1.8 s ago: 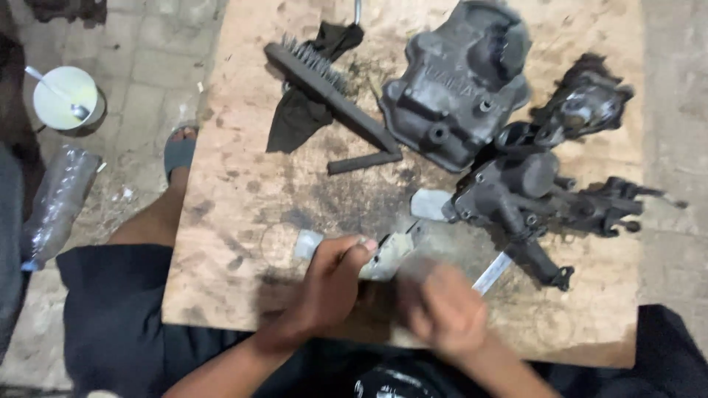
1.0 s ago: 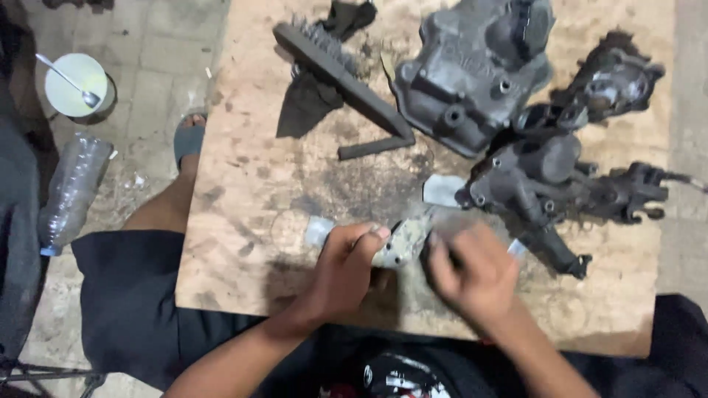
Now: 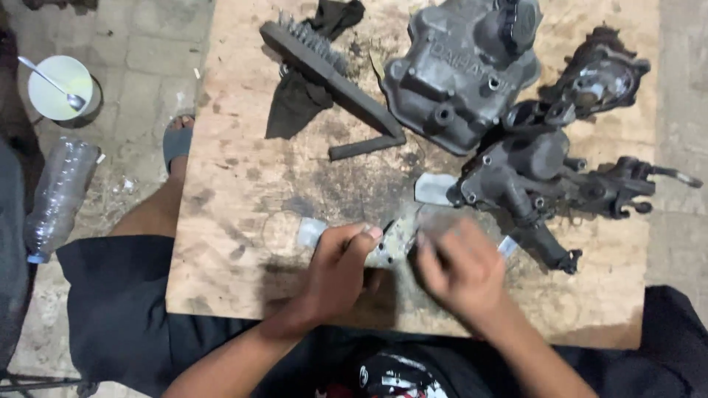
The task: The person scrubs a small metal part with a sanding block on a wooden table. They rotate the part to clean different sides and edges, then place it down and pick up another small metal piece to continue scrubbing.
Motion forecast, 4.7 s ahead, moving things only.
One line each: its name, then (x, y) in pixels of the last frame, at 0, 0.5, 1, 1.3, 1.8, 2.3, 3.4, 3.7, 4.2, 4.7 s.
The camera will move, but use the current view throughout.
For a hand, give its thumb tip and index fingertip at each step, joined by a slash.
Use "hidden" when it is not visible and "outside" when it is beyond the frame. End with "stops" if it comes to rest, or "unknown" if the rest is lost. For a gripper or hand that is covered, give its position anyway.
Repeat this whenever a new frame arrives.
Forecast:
small gray sandpaper piece: (426, 221) (427, 224) (422, 232) (417, 222) (421, 217) (416, 219) (418, 244) (400, 259) stops
left hand: (372, 236)/(376, 263) (373, 236)/(377, 262) (373, 238)/(374, 267) (376, 232)/(377, 280) (375, 239)/(381, 266) (373, 238)/(380, 265) (370, 234)/(368, 267) (369, 235)/(364, 264) (370, 230)/(367, 260) (369, 229)/(370, 256)
right hand: (425, 238)/(422, 224) (423, 241)/(424, 236) (421, 250)/(417, 241) (416, 234)/(414, 237) (423, 237)/(421, 223) (418, 240)/(417, 233) (413, 261)/(408, 254) (395, 281)/(395, 271) (389, 272)/(389, 282) (398, 280)/(399, 275)

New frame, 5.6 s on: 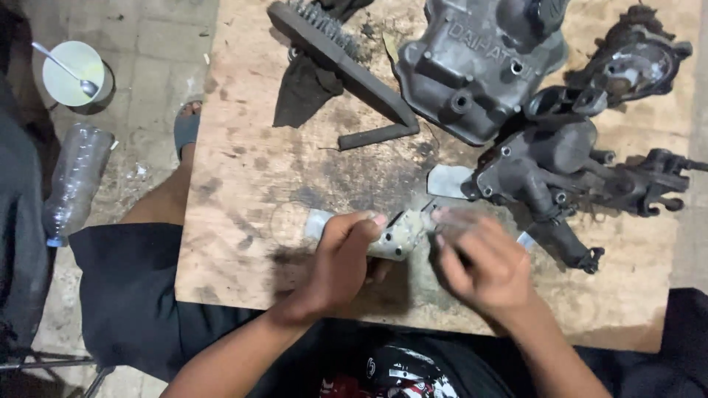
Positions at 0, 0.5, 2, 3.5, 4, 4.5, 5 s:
small gray sandpaper piece: (442, 218) (444, 216) (437, 206) (435, 205) (434, 235) (452, 229) (438, 234)
left hand: (381, 213)/(399, 240) (379, 207)/(393, 253) (379, 224)/(376, 255) (388, 232)/(384, 262) (390, 232)/(377, 262) (384, 224)/(380, 253) (378, 221)/(380, 248)
right hand: (435, 233)/(435, 236) (436, 231)/(440, 233) (436, 235)/(432, 219) (433, 227)/(430, 214) (429, 251)/(429, 252) (459, 255)/(462, 256) (443, 284)/(445, 290)

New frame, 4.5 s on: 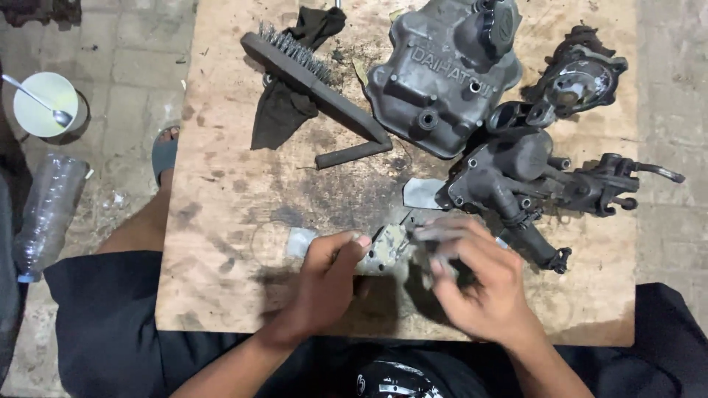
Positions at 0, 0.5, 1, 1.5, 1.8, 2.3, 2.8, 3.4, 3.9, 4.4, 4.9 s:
small gray sandpaper piece: (426, 243) (415, 249) (415, 249) (412, 260) (411, 261) (407, 263) (400, 262) (410, 231) (401, 264) (393, 265) (390, 263)
right hand: (434, 268)/(437, 269) (423, 298)/(424, 303) (425, 300)/(422, 296) (427, 316)/(422, 313) (426, 298)/(419, 296) (428, 310)/(426, 314) (394, 280)/(382, 263) (418, 261)/(405, 239) (404, 285)/(397, 263) (389, 276)/(393, 279) (394, 291)/(384, 274)

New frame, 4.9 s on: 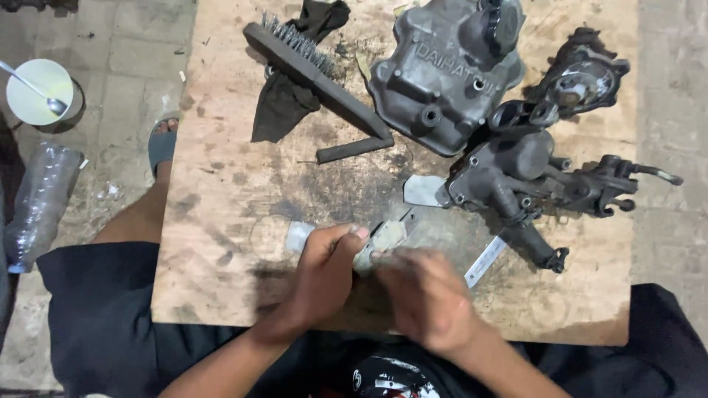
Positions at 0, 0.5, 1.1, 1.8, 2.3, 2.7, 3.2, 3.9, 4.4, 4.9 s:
small gray sandpaper piece: (387, 259) (387, 263) (414, 237) (395, 239) (393, 255) (407, 214) (412, 213) (394, 229) (395, 247) (394, 253)
right hand: (390, 286)/(381, 269) (381, 289)/(371, 277) (414, 264)/(400, 241) (395, 276)/(385, 261) (389, 281)/(377, 266) (410, 229)/(409, 220) (413, 229)/(412, 219) (393, 249)/(384, 238) (393, 260)/(381, 248) (396, 263)/(383, 253)

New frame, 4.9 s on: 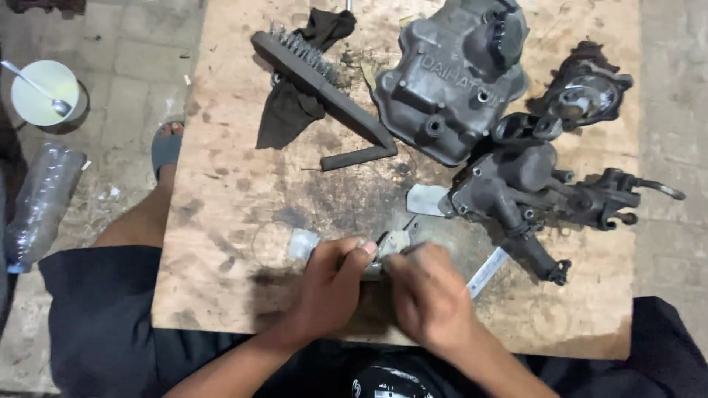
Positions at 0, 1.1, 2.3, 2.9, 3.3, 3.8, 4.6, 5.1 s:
small gray sandpaper piece: (396, 260) (422, 220) (419, 224) (396, 255) (422, 223) (423, 233) (426, 231) (418, 241)
left hand: (366, 251)/(356, 280) (365, 249)/(364, 278) (367, 250)/(368, 276) (360, 245)/(357, 274) (363, 246)/(362, 275) (363, 248)/(351, 277) (359, 235)/(368, 270) (359, 241)/(366, 268)
right hand: (398, 270)/(385, 259) (436, 233)/(432, 215) (430, 242)/(420, 226) (398, 280)/(388, 267) (424, 253)/(418, 244) (423, 247)/(417, 240) (420, 250)/(415, 247) (414, 261)/(409, 243)

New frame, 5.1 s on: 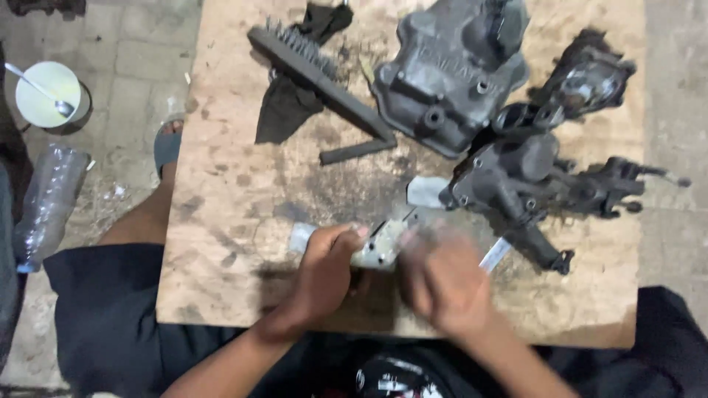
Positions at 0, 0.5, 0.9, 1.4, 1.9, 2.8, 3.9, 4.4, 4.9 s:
small gray sandpaper piece: (416, 233) (403, 250) (423, 218) (420, 217) (417, 213) (411, 226) (416, 237) (405, 252) (394, 264)
right hand: (413, 253)/(407, 235) (401, 271)/(389, 269) (421, 242)/(411, 227) (413, 234)/(408, 234) (418, 234)/(411, 226) (403, 253)/(396, 237) (410, 247)/(399, 247) (399, 269)/(395, 266) (390, 297)/(387, 287)

